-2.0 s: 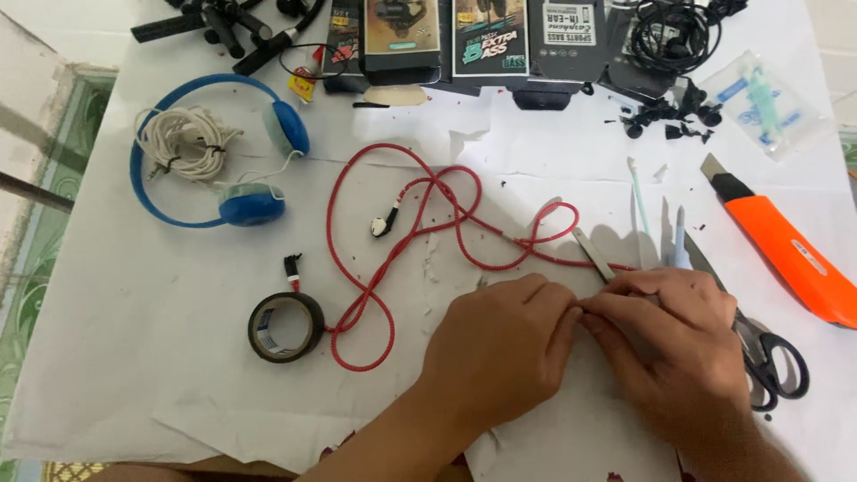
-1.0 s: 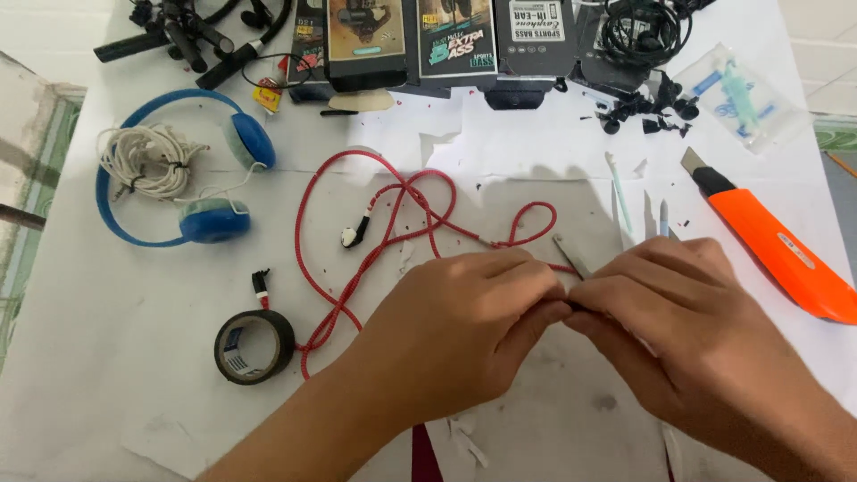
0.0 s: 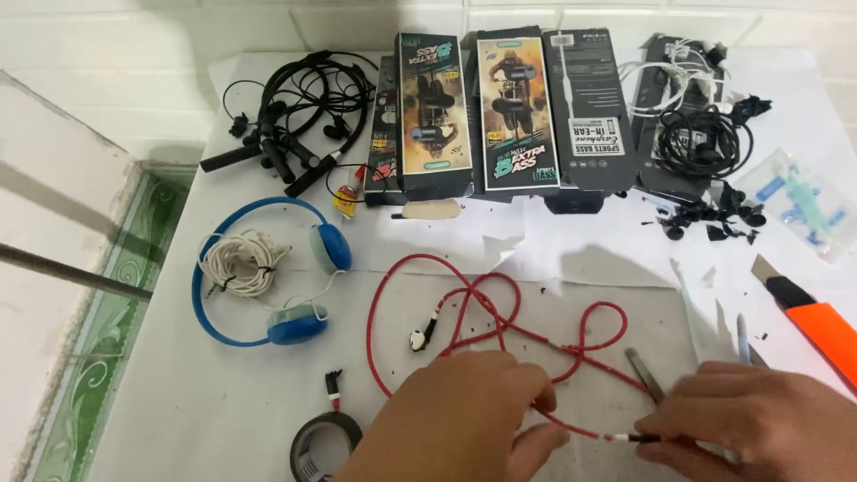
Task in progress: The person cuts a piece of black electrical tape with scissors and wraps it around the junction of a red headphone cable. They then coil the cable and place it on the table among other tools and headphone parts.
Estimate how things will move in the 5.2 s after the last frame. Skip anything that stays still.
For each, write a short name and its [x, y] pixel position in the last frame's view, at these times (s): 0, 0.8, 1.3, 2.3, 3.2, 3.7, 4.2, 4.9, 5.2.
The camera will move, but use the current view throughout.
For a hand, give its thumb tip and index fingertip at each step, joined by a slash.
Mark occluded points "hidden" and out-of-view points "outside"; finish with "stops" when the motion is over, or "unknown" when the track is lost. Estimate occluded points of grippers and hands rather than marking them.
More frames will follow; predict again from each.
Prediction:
red earphone cable: [475, 321] [516, 315] [472, 338] [472, 334] [471, 304] [471, 304] [543, 333] [479, 342] [492, 346]
metal tweezers: [647, 379] [752, 399] [680, 395] [698, 372] [790, 363] hidden hidden [776, 336] [776, 336]
light blue craft knife: [743, 345] [743, 345] [743, 345] [743, 345] [743, 345] [743, 345] [771, 361] [755, 406] [799, 428]
left hand: [564, 437]/[549, 409] [589, 464]/[564, 441] [608, 395]/[587, 371] [618, 379]/[593, 377] [609, 378]/[586, 336] [609, 384]/[584, 347] [524, 359]/[509, 350] [610, 397]/[613, 388] [657, 374]/[662, 396]
right hand: [646, 453]/[634, 434] [689, 355]/[716, 373] [660, 410]/[657, 397] [719, 299]/[685, 280] [767, 312]/[773, 307] [782, 431]/[797, 435] [746, 364]/[766, 388] [692, 415]/[673, 383] [695, 414]/[696, 389]

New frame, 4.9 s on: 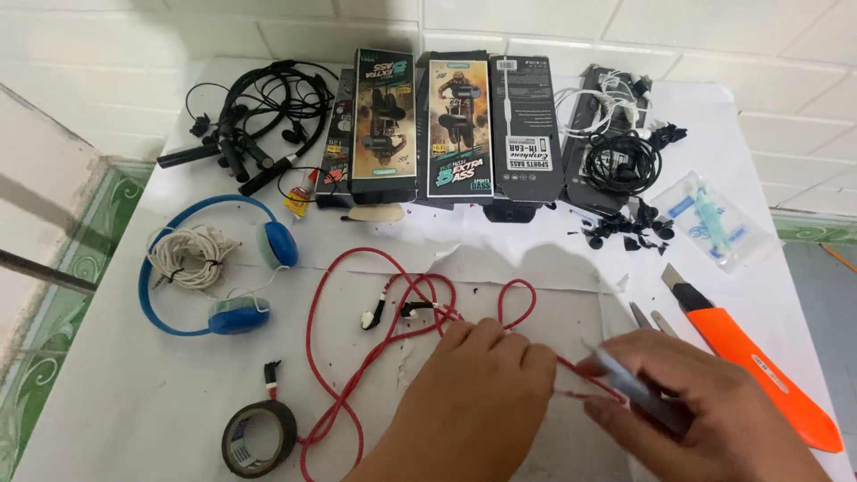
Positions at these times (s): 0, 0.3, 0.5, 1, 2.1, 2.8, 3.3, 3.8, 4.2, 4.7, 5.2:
red earphone cable: [408, 332] [409, 331] [407, 329] [403, 331] [409, 342] [409, 342] [409, 342] [431, 346] [465, 324] [512, 354] [514, 359]
black electrical tape roll: [258, 438] [258, 438] [258, 438] [258, 438] hidden [279, 428] [238, 434] [196, 440] stops
light blue craft knife: [632, 386] [649, 397] [646, 396] [648, 411] [657, 342] stops
left hand: [528, 385]/[533, 378] [555, 359]/[558, 378] [550, 365]/[556, 382] [568, 371]/[555, 384] [315, 361]/[325, 324] [290, 465]/[270, 392] [269, 426]/[249, 378] [366, 367]/[369, 351] [499, 416]/[501, 383] [510, 414]/[490, 399] [514, 407]/[490, 406]
right hand: [595, 401]/[583, 373] [593, 397]/[594, 375] [597, 392]/[607, 393] [595, 415]/[583, 381] [530, 403]/[526, 363] [537, 388]/[534, 369] [577, 371]/[587, 354] [532, 378]/[530, 341] [524, 397]/[507, 384] [661, 276]/[646, 263] [657, 249]/[662, 265]

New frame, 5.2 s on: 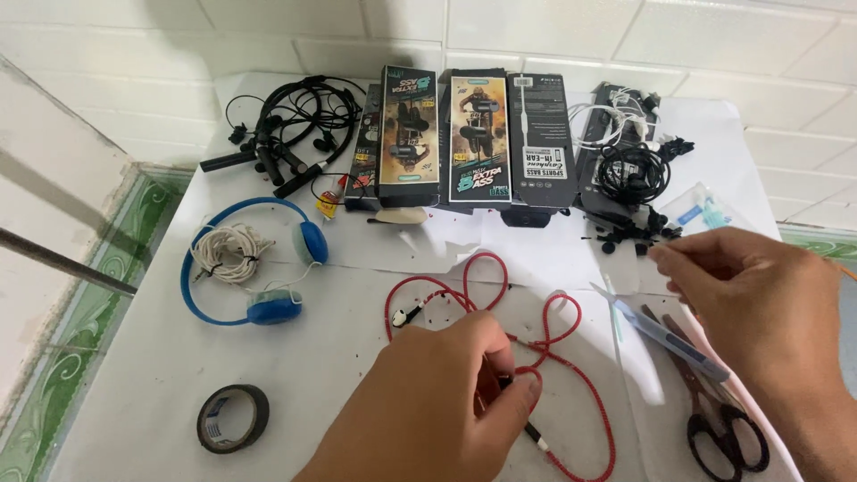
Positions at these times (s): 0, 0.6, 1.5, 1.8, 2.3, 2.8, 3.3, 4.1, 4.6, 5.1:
red earphone cable: [529, 348] [529, 352] [517, 342] [534, 331] [524, 345] [569, 381] [525, 358] [466, 342] [486, 365] [526, 324]
left hand: [530, 389]/[507, 390] [486, 343]/[498, 361] [343, 201]/[385, 248] [532, 352]/[543, 399] [373, 198]/[423, 226] [569, 347]/[523, 447] [413, 230]/[411, 275] [279, 191]/[284, 229] [478, 303]/[451, 323] [523, 327]/[548, 328]
right hand: [663, 251]/[668, 267] [536, 369]/[511, 339] [567, 363]/[547, 335] [546, 363]/[562, 271] [529, 383]/[515, 392] [602, 363]/[578, 341] [498, 477]/[513, 465] [508, 448]/[500, 441] [557, 376]/[515, 350] [580, 367]/[540, 322]

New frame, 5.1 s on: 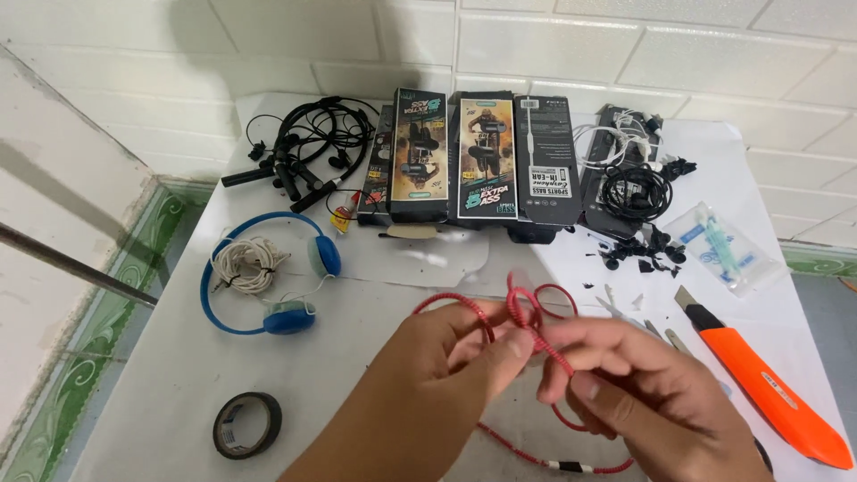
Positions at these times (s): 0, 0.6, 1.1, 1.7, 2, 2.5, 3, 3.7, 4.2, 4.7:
red earphone cable: [529, 335] [536, 353] [550, 342] [541, 359] [527, 390] [563, 374] [575, 363] [577, 370] [548, 364] [566, 428]
left hand: [525, 336]/[549, 338] [521, 363]/[489, 404] [516, 349]/[510, 344] [97, 121]/[213, 131] [287, 191]/[297, 215] [531, 397]/[516, 406] [560, 339]/[522, 412] [589, 336]/[575, 437] [564, 402]/[532, 464] [568, 387]/[580, 437]
right hand: [581, 377]/[542, 334] [555, 388]/[545, 375] [580, 354]/[558, 365] [608, 352]/[630, 389] [600, 349]/[599, 314] [595, 342]/[569, 362] [598, 328]/[586, 342] [590, 359]/[584, 384] [602, 364]/[571, 393] [575, 413]/[550, 383]

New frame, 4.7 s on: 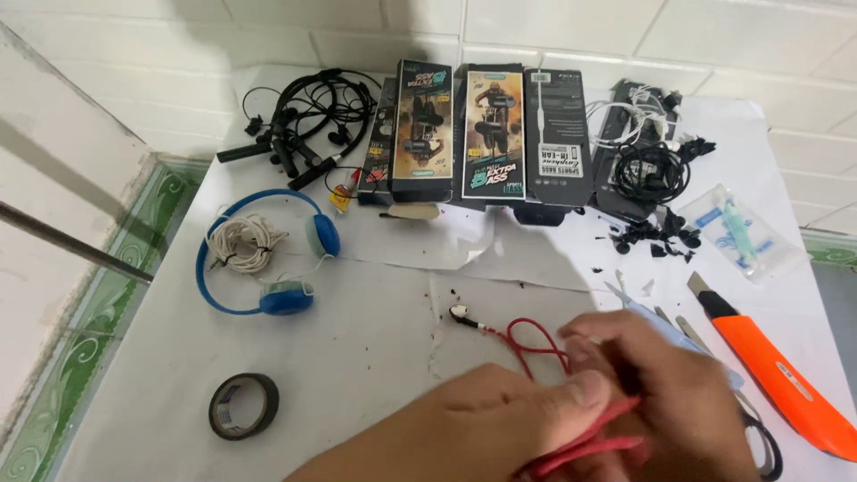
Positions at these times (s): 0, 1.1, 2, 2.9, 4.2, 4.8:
red earphone cable: [569, 415] [429, 292] [388, 254] [513, 377] [554, 394] [538, 379]
left hand: [573, 374]/[585, 426] [430, 223]/[458, 231] [428, 268]/[357, 310] [546, 348]/[495, 432] [574, 321]/[526, 369] [543, 276]/[507, 357]
right hand: [577, 400]/[552, 369] [510, 452]/[503, 449] [651, 353]/[617, 368] [554, 396]/[551, 420] [559, 380]/[561, 317] [544, 376]/[522, 365]

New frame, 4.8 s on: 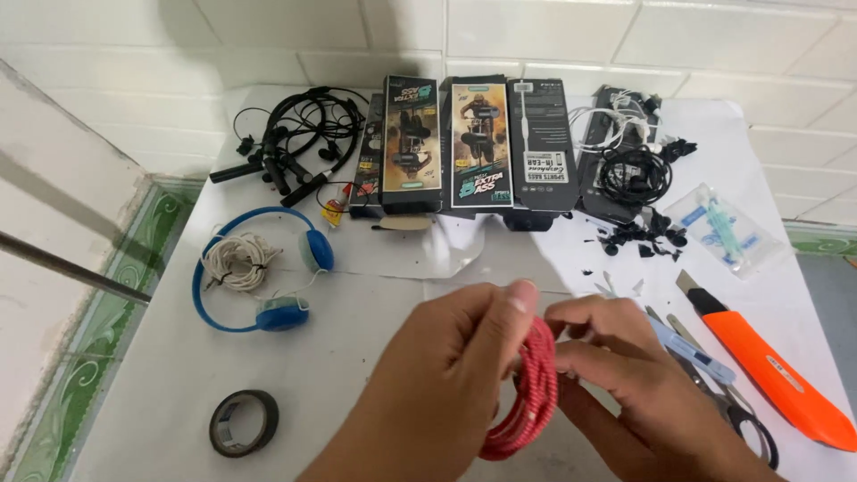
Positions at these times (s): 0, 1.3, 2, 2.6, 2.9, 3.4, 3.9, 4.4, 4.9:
red earphone cable: [529, 386] [533, 364] [548, 371] [516, 349] [509, 334] [511, 349] [517, 361] [523, 361] [502, 349]
left hand: [529, 284]/[495, 366] [519, 315]/[498, 364] [546, 349]/[509, 365] [493, 317]/[498, 343] [492, 316]/[503, 339] [499, 325]/[518, 339] [515, 313]/[539, 318] [530, 336]/[537, 335] [500, 321]/[505, 303]
right hand: [536, 383]/[515, 372] [556, 360]/[537, 307] [560, 367]/[541, 303] [568, 339]/[544, 294] [570, 350]/[544, 315] [595, 345]/[563, 330] [588, 328]/[558, 334] [564, 336]/[522, 318] [534, 348]/[507, 326]

